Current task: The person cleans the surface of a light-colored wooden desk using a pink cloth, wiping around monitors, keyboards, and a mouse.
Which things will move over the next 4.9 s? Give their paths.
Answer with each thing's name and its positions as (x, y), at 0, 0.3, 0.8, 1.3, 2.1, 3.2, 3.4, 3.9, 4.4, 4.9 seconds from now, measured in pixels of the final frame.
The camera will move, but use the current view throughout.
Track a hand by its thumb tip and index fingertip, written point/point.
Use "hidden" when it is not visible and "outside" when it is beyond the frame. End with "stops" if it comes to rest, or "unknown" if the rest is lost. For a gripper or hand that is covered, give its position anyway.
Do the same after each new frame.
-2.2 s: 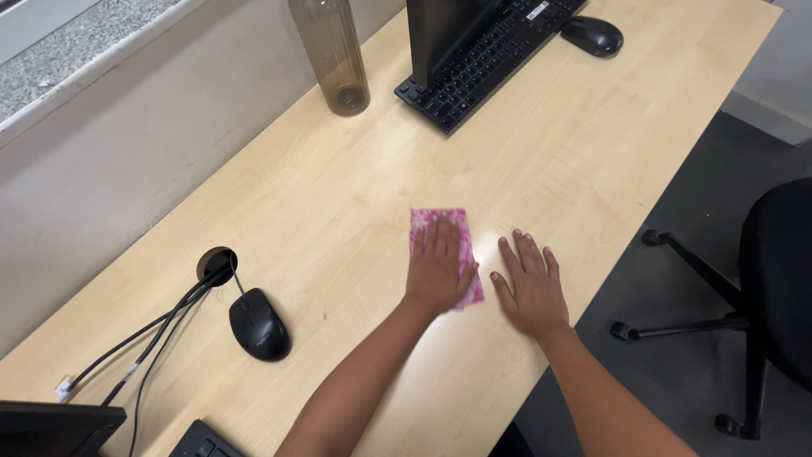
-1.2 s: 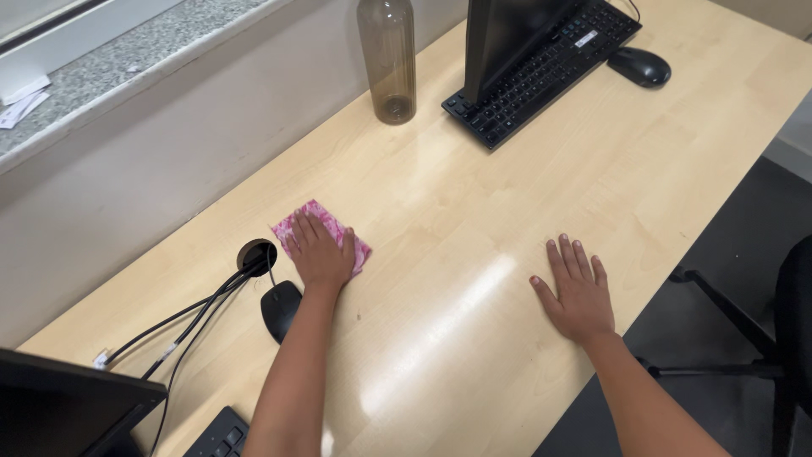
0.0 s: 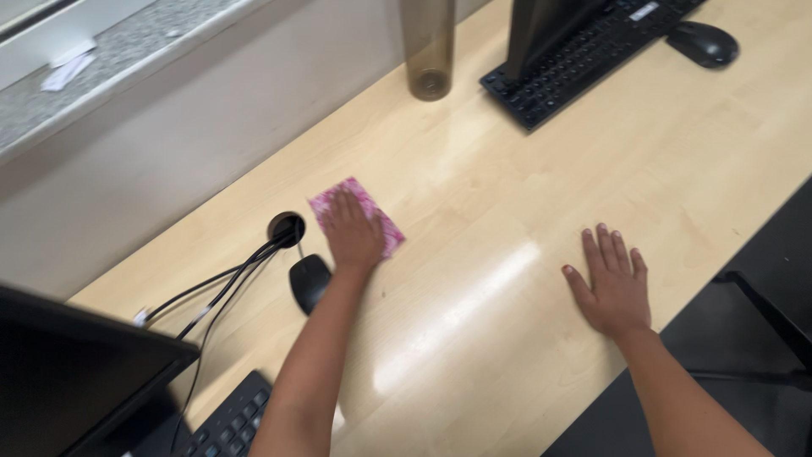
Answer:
pink patterned cloth: (357, 223) (392, 253) (352, 218) (318, 183) (457, 194) (384, 233) (416, 231) (398, 293) (367, 237) (404, 243)
left hand: (375, 210)/(347, 189) (413, 246)/(384, 217) (382, 216)/(335, 200) (344, 161)/(295, 152) (494, 193)/(461, 157) (412, 218)/(372, 197) (448, 219)/(411, 192) (430, 289)/(396, 256) (392, 226)/(355, 204) (431, 235)/(396, 206)

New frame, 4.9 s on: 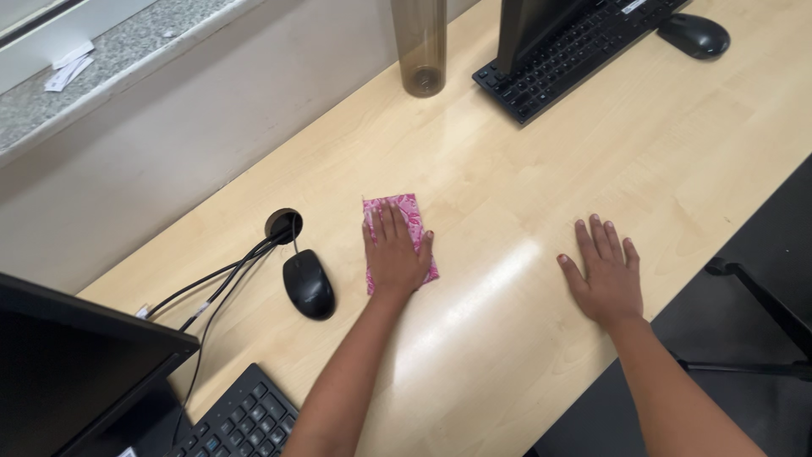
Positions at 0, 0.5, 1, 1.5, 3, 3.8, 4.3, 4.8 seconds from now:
pink patterned cloth: (398, 242) (459, 209) (511, 239) (420, 271) (470, 348) (433, 246) (510, 215) (471, 247)
left hand: (425, 234)/(390, 206) (492, 214)/(470, 178) (547, 246)/(526, 205) (451, 266)/(423, 233) (514, 361)/(482, 308) (462, 239)/(430, 208) (544, 220)/(531, 184) (506, 257)/(487, 214)
right hand: (563, 258)/(580, 222) (559, 256)/(578, 219) (559, 261)/(578, 222) (566, 262)/(584, 225) (560, 261)/(578, 225) (555, 262)/(574, 225) (545, 264)/(563, 226) (551, 267)/(570, 228)

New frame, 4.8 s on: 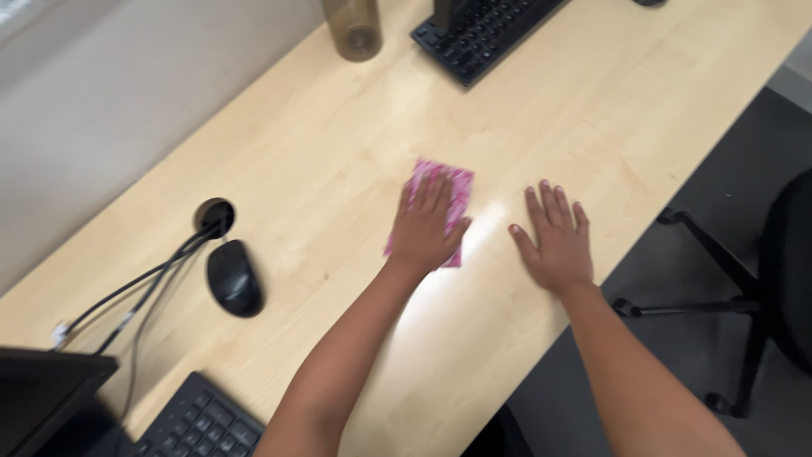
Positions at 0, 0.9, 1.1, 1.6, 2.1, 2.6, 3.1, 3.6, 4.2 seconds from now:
pink patterned cloth: (433, 213) (460, 264) (488, 313) (366, 237) (290, 203) (320, 185) (427, 168) (480, 218) (315, 231)
left hand: (468, 221)/(448, 179) (503, 273)/(480, 224) (531, 330)/(516, 273) (404, 234)/(370, 196) (322, 187)/(280, 165) (359, 174)/(318, 142) (466, 168)/(435, 128) (520, 232)/(503, 185) (339, 214)/(310, 189)
right hand: (513, 228)/(530, 188) (533, 220)/(538, 187) stops

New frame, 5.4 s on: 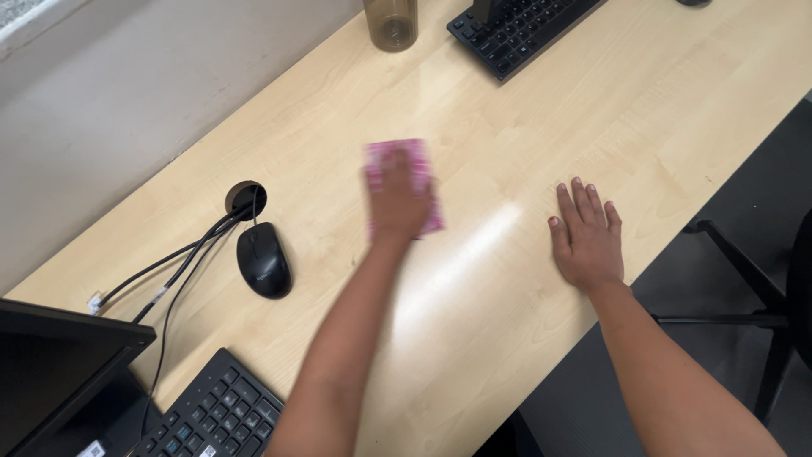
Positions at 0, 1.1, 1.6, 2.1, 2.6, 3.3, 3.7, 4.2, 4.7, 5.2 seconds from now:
pink patterned cloth: (402, 189) (420, 162) (447, 248) (367, 249) (406, 209) (399, 150) (333, 218) (458, 208) (323, 182) (365, 268)
left hand: (428, 178)/(402, 147) (449, 154)/(425, 122) (483, 251)/(469, 209) (397, 235)/(366, 205) (436, 200)/(413, 166) (429, 142)/(405, 109) (361, 200)/(325, 174) (494, 211)/(477, 168) (352, 167)/(318, 142) (394, 256)/(360, 226)

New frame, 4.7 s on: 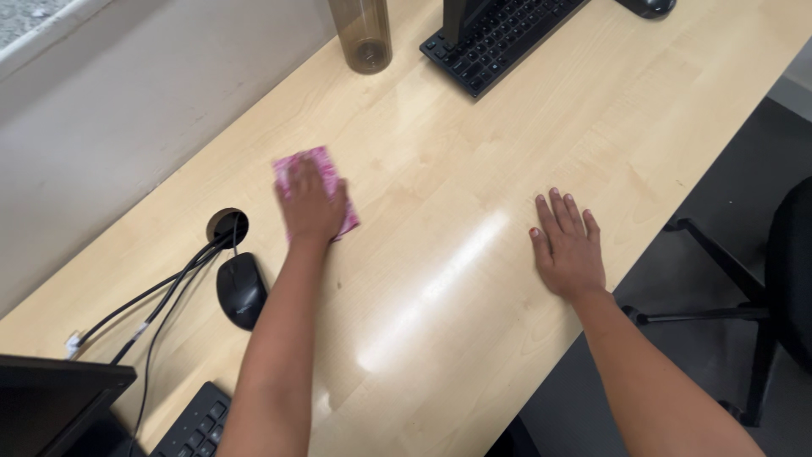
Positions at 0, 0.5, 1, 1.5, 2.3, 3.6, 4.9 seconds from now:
pink patterned cloth: (313, 196) (357, 281) (454, 242) (500, 183) (359, 163) (415, 249) (367, 212)
left hand: (342, 181)/(308, 156) (385, 268)/(351, 239) (493, 247)/(475, 202) (532, 181)/(522, 145) (387, 151)/(360, 124) (451, 242)/(423, 206) (399, 210)/(380, 173)

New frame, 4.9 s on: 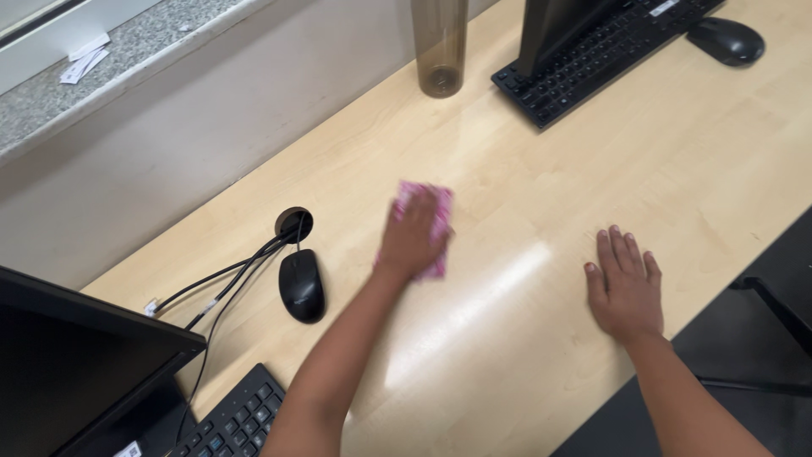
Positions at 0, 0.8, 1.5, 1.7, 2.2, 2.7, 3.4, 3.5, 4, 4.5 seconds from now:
pink patterned cloth: (417, 230) (279, 195) (262, 213) (305, 207) (400, 234) (250, 222) (342, 196) (357, 203) (348, 319) (359, 285)
left hand: (449, 230)/(432, 193) (305, 174)/(262, 163) (284, 189)/(237, 195) (327, 191)/(293, 178) (435, 230)/(411, 197) (275, 204)/(231, 201) (376, 186)/(348, 163) (392, 196)/(367, 169) (391, 313)/(347, 278) (398, 269)/(358, 240)
right hand: (591, 266)/(603, 233) (601, 268)/(612, 234) (602, 268)/(612, 236) (601, 271)/(611, 237) (607, 269)/(618, 237) (610, 266)/(620, 233) (608, 269)/(620, 233) (603, 268)/(615, 231) (579, 253)/(588, 215) (601, 275)/(611, 236)

